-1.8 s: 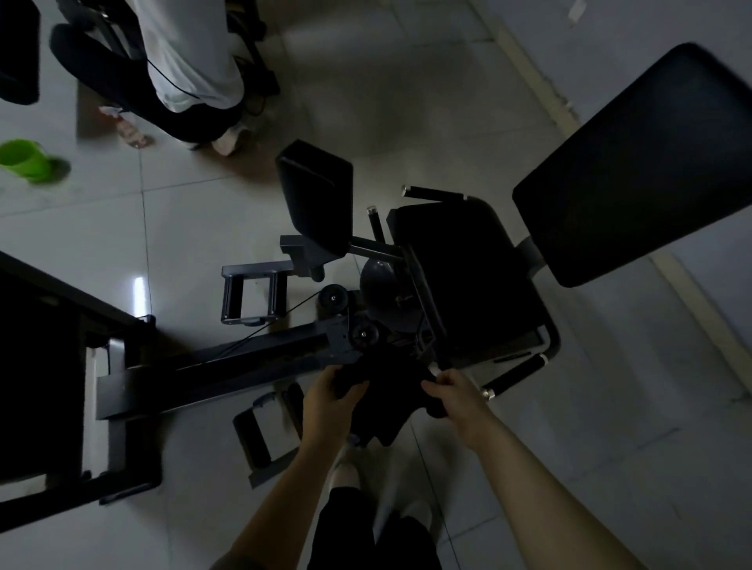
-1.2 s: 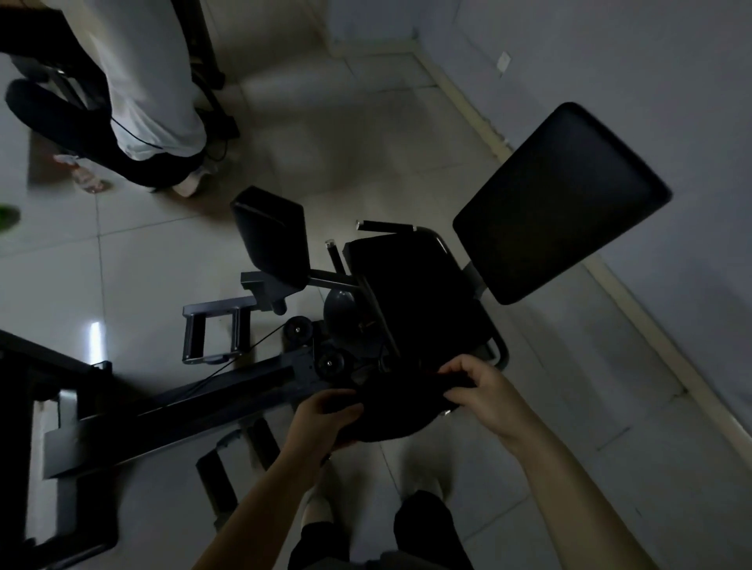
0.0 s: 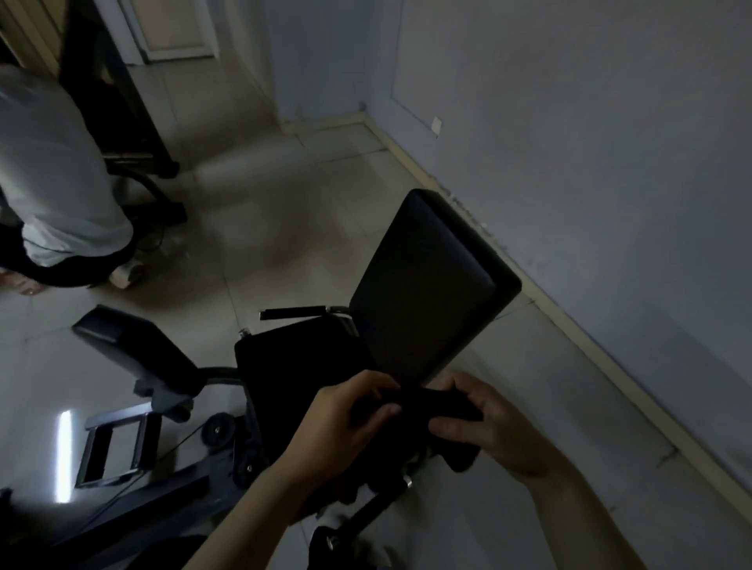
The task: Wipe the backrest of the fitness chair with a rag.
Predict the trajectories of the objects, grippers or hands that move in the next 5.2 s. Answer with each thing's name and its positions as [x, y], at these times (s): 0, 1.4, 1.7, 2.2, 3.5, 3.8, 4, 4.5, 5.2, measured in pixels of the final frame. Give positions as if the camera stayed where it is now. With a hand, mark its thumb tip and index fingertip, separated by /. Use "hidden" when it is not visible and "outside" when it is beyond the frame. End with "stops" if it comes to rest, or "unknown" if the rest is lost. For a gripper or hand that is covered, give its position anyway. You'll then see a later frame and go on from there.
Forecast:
dark cloth rag: [411, 433] [449, 274] [438, 232] [427, 219] [359, 308] [359, 305] [358, 314] [378, 380] hidden
left hand: [402, 406]/[403, 388] [412, 265]/[401, 255] [423, 270]/[408, 252] [417, 262]/[400, 252] [327, 378]/[289, 341] [327, 378]/[291, 340] [328, 381]/[292, 341] [324, 394]/[297, 364] [327, 409]/[299, 370]
right hand: [422, 418]/[434, 408] [445, 244]/[475, 224] [417, 205]/[442, 195] [423, 225]/[440, 195] [348, 315]/[352, 314] [348, 295]/[359, 292] [336, 317]/[339, 324] [372, 402]/[374, 412] unknown

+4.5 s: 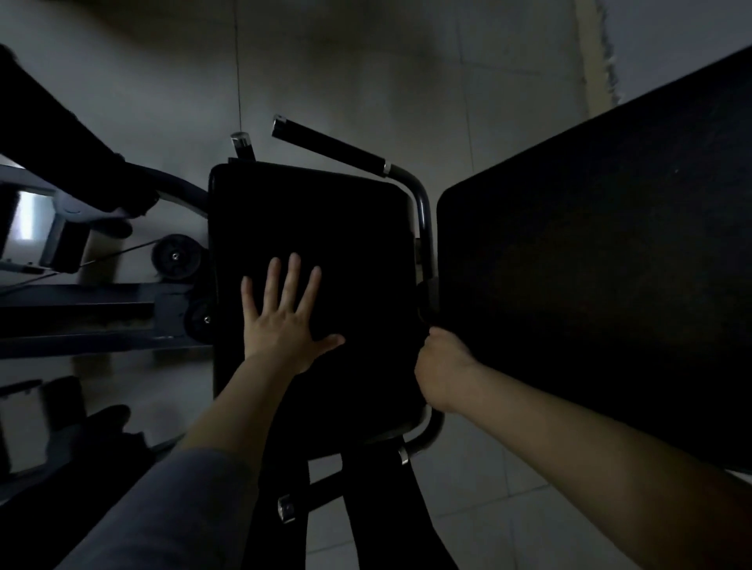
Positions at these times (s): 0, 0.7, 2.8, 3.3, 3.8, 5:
dark cloth rag: [435, 343] hidden outside outside outside outside
left hand: [344, 334]/[316, 261] [340, 357]/[315, 272] outside outside outside [719, 259]/[706, 170]

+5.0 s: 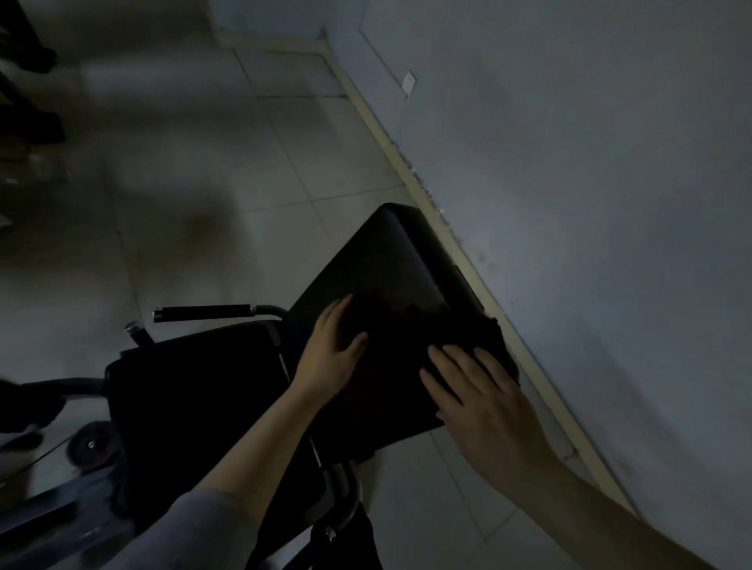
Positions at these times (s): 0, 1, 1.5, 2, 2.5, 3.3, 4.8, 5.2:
dark cloth rag: [417, 347] [375, 335] [364, 242] [373, 395] [323, 279] [310, 306] [298, 359] [290, 387]
left hand: [366, 333]/[350, 295] [390, 325]/[368, 293] [364, 242]/[355, 233] [389, 391]/[372, 355] [329, 265]/[317, 251] [323, 301]/[306, 293] [325, 381]/[317, 370] [297, 409]/[275, 381]
right hand: [446, 411]/[430, 374] [430, 302]/[437, 263] [442, 280]/[451, 251] [432, 291]/[454, 259] [425, 290]/[455, 269] [413, 289]/[447, 254] [288, 341]/[268, 307] [287, 394]/[284, 371]

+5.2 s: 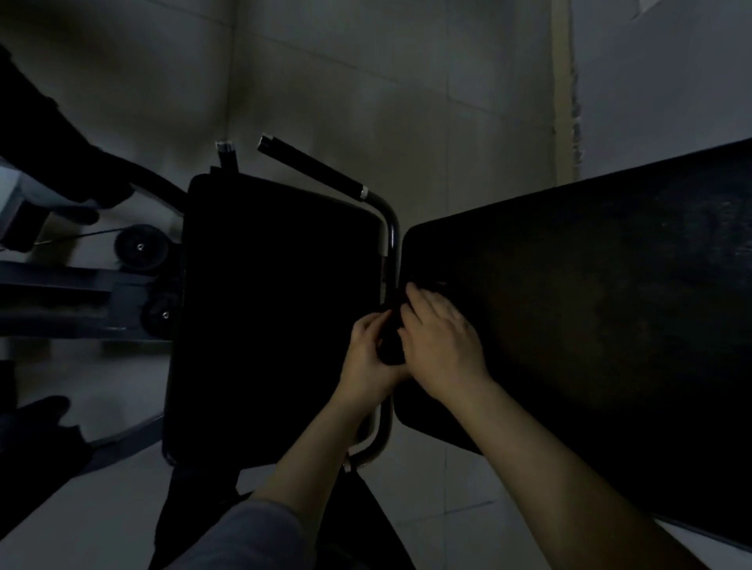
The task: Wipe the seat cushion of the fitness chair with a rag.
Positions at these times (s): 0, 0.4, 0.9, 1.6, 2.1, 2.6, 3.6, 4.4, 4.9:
dark cloth rag: [405, 320] [426, 234] [400, 380] [372, 281] [186, 196] [331, 195] [257, 183] [188, 177] [368, 208]
left hand: [407, 352]/[390, 302] [288, 378]/[263, 288] [249, 392]/[261, 292] [208, 261]/[177, 241] [189, 245]/[185, 256] [189, 234]/[181, 246] [192, 238]/[187, 253] [188, 238]/[186, 251] [197, 236]/[186, 252]
right hand: [399, 326]/[400, 293] [401, 245]/[418, 205] [387, 411]/[376, 356] [355, 271]/[356, 274] [156, 200]/[173, 193] [322, 183]/[328, 200] [255, 167]/[260, 176] [169, 162]/[182, 174] [376, 202]/[379, 206]

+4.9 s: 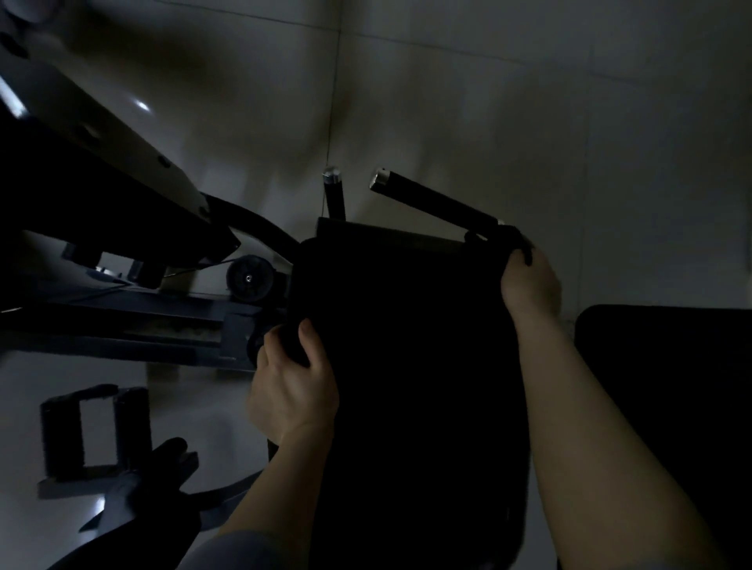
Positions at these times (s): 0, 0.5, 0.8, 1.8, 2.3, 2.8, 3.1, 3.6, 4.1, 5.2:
dark cloth rag: [505, 253] [527, 358] [531, 385] [482, 562] [479, 569] outside outside [278, 419] [273, 378] [318, 240]
left hand: [302, 324]/[289, 328] [295, 321]/[284, 329] [297, 322]/[284, 336] [353, 563]/[285, 465] [272, 535]/[278, 491] outside outside outside outside outside
right hand: [521, 249]/[519, 248] [537, 335]/[533, 335] [521, 382]/[526, 372] [476, 569]/[481, 561] outside/[480, 554] outside outside [255, 442]/[272, 415] [250, 412]/[270, 382] [297, 243]/[324, 226]

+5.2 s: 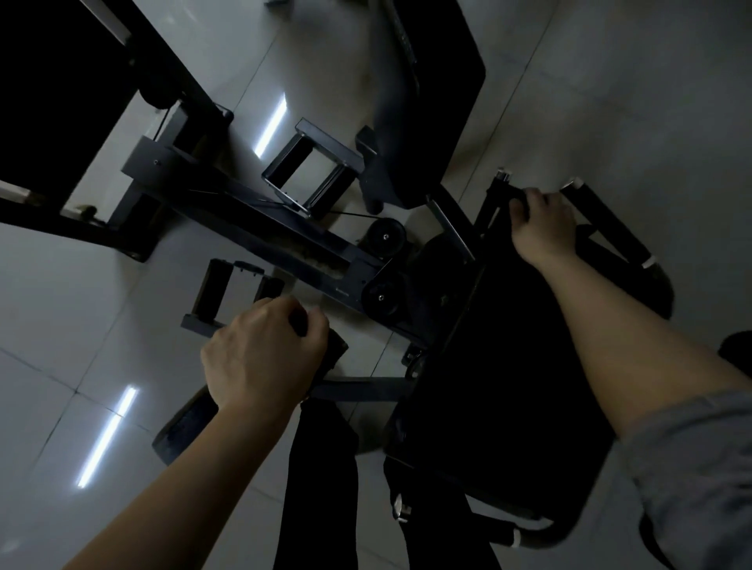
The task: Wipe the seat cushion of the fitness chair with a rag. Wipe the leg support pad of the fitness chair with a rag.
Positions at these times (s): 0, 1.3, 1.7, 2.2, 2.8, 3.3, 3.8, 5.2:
dark cloth rag: [523, 209] [633, 309] [538, 314] [552, 348] [587, 385] [588, 443] [407, 423] [225, 463]
left hand: [317, 301]/[305, 318] [494, 414]/[464, 308] [488, 420]/[453, 307] [489, 417]/[458, 307] [437, 470]/[417, 371] [425, 462]/[407, 390] [376, 455]/[380, 435] [139, 471]/[151, 373]
right hand: [513, 204]/[526, 202] [595, 299]/[614, 285] [511, 313]/[514, 290] [526, 333]/[533, 308] [560, 358]/[578, 339] [559, 425]/[569, 398] [392, 459]/[395, 416] [225, 455]/[216, 426]

